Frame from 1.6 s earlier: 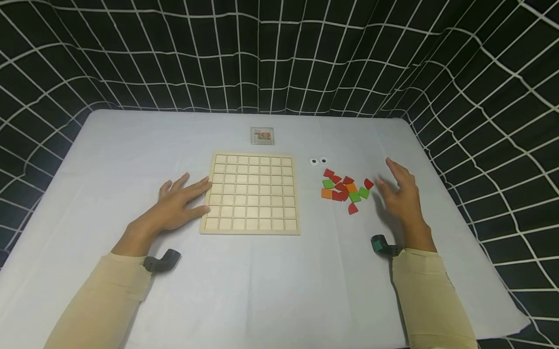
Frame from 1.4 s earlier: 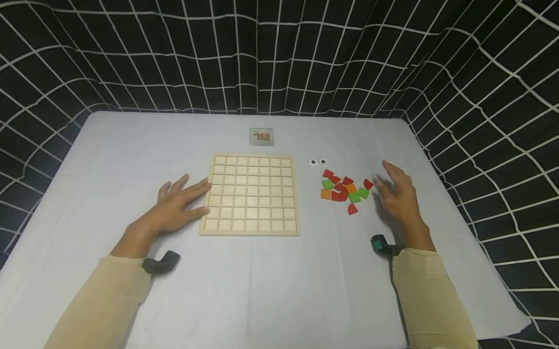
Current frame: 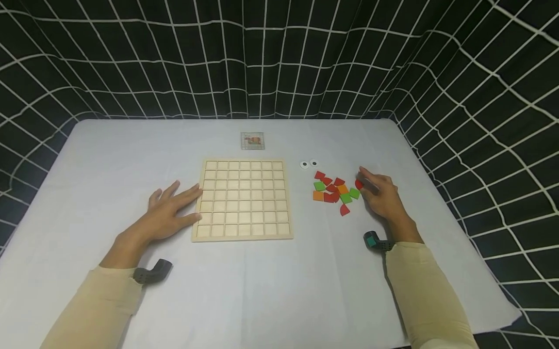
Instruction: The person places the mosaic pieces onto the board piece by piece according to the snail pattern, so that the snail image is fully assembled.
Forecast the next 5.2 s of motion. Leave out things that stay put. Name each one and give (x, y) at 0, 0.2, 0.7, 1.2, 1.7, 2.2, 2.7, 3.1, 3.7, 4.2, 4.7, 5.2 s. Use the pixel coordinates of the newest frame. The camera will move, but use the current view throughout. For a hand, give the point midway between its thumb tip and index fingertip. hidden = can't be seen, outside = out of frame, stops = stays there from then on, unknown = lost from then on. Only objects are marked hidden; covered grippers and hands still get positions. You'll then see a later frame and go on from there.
right hand: (369, 179) (367, 178) (369, 179) (369, 186) (369, 182) (366, 187) (367, 187) (368, 188) (368, 190) (369, 188) (366, 188) (361, 180)

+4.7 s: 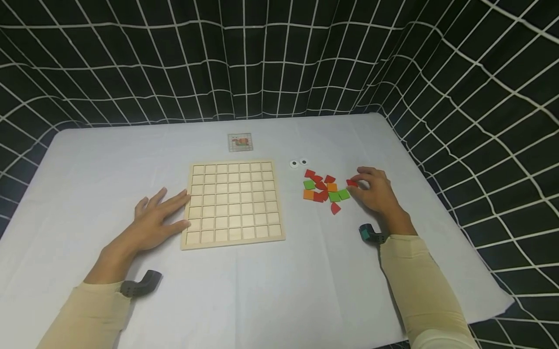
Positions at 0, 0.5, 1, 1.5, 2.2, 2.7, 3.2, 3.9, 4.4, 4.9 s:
red quarter-circle tile: (352, 183) (348, 176) (325, 174) (300, 175) (283, 175) (272, 179) (263, 182) (258, 184) stops
right hand: (356, 184) (351, 177) (328, 174) (305, 175) (288, 176) (276, 179) (266, 182) stops

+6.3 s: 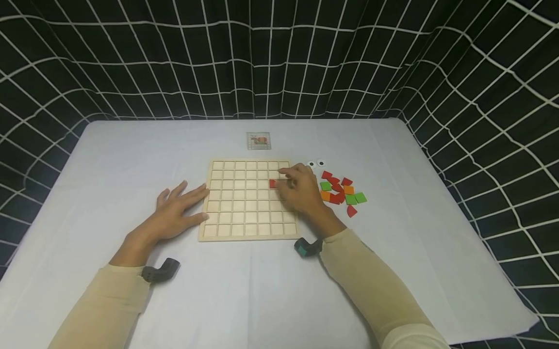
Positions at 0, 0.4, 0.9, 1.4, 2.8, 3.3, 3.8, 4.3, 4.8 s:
right hand: (283, 177) (298, 170) (330, 165) (356, 171) (358, 211) stops

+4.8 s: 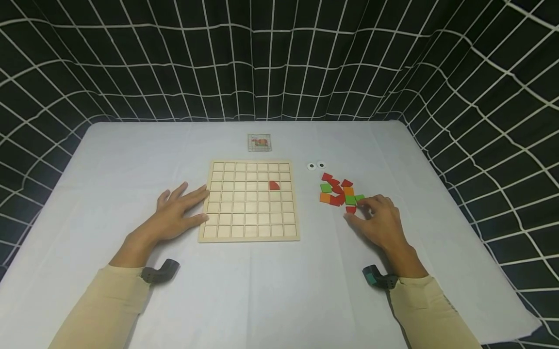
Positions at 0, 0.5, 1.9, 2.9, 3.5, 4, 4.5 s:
red quarter-circle tile: (350, 209) (349, 211) (295, 194) (276, 195) stops
right hand: (358, 211) (357, 212) (301, 197) (280, 197) (282, 197) (283, 194) (284, 192)

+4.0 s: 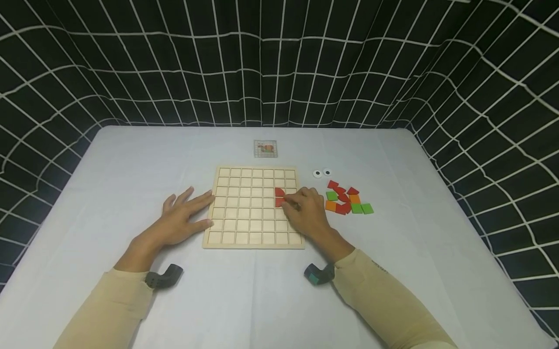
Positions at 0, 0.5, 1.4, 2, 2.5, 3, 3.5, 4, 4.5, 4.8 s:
right hand: (289, 200) (290, 198) (305, 188) (361, 170) (375, 179) (368, 196) (367, 200) stops

